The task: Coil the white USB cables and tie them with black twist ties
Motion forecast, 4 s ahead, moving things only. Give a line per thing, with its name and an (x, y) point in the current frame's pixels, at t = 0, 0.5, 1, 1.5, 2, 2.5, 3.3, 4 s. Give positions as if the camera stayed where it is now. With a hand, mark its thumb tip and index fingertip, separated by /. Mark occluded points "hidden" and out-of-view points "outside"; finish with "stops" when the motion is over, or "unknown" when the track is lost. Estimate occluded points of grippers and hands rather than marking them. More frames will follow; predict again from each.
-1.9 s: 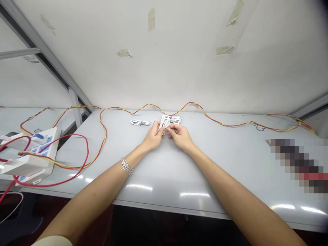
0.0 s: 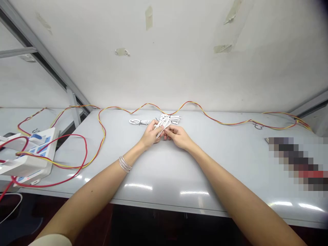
right hand: (163, 129)/(163, 135) (162, 131)/(164, 136) (162, 129)/(166, 135) (163, 128)/(168, 137) stops

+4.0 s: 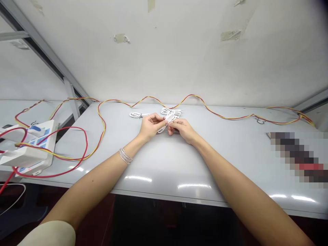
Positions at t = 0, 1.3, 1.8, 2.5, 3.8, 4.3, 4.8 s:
coiled white USB cable: (167, 122) (163, 120) (162, 120) (164, 117) stops
right hand: (166, 124)/(170, 130) (167, 122)/(168, 122) (168, 122)/(166, 120) (168, 123)/(169, 125) unknown

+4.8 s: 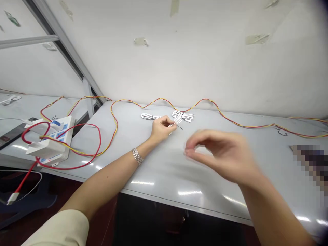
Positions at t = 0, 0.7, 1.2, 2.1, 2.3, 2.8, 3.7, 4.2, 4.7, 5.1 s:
coiled white USB cable: (176, 121) (178, 123) (178, 124) (179, 126) (178, 126) (180, 124) (178, 126) (180, 129) stops
left hand: (177, 126)/(172, 126) (178, 127)/(175, 130) (178, 128)/(176, 128) (178, 131)/(178, 128) (179, 131)/(178, 126) (183, 129)/(177, 122) (180, 127)/(178, 119) (184, 132)/(180, 126) (187, 137)/(179, 129) (187, 135)/(178, 127)

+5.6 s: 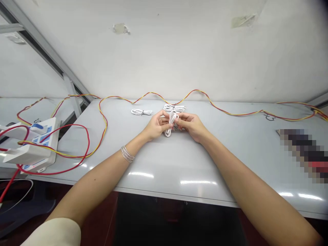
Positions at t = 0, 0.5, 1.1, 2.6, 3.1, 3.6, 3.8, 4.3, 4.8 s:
left hand: (177, 126)/(168, 120) (177, 129)/(177, 120) (175, 128)/(177, 120) (176, 122)/(173, 120) (176, 120)/(172, 123) (174, 121)/(171, 122) (174, 121)/(171, 122) (173, 121)/(170, 122) (170, 119)/(168, 120)
right hand: (173, 120)/(172, 119) (174, 124)/(168, 119) (174, 126)/(167, 119) (174, 119)/(173, 123) (172, 121)/(173, 121) (172, 119)/(174, 121) (172, 119)/(174, 122) (173, 117)/(175, 107) (170, 125)/(170, 112)

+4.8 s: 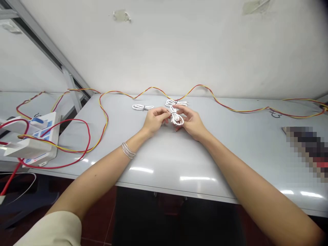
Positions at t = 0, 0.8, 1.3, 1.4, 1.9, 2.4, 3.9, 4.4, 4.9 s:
right hand: (172, 121)/(172, 107) (174, 109)/(179, 124) (173, 120)/(171, 106) (173, 119)/(170, 109) (172, 114)/(171, 114) (173, 119)/(170, 102) (174, 123)/(169, 106) (171, 115)/(177, 126) (173, 108)/(178, 126)

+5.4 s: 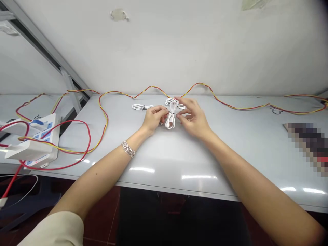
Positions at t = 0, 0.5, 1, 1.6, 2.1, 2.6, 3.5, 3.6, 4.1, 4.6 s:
coiled white USB cable: (171, 114) (174, 114) (176, 113) (176, 111) (177, 112) (176, 117) (183, 105) (180, 106) (174, 111) (176, 112)
black twist tie: (171, 113) (170, 113) (171, 113) hidden hidden hidden (182, 108) (180, 108) (175, 112) (177, 112)
left hand: (169, 111)/(168, 114) (170, 113)/(168, 116) (171, 112)/(169, 116) (176, 111)/(171, 116) (177, 114)/(171, 116) (178, 118)/(171, 118) (164, 106)/(160, 103) (164, 105)/(161, 102) (167, 103)/(166, 107) (168, 106)/(165, 109)
right hand: (176, 114)/(175, 98) (170, 118)/(169, 114) (171, 116)/(170, 115) (172, 112)/(169, 111) (172, 114)/(167, 113) (170, 122)/(171, 126) (179, 117)/(178, 106) (180, 119)/(177, 106) (181, 121)/(175, 111) (183, 118)/(177, 111)

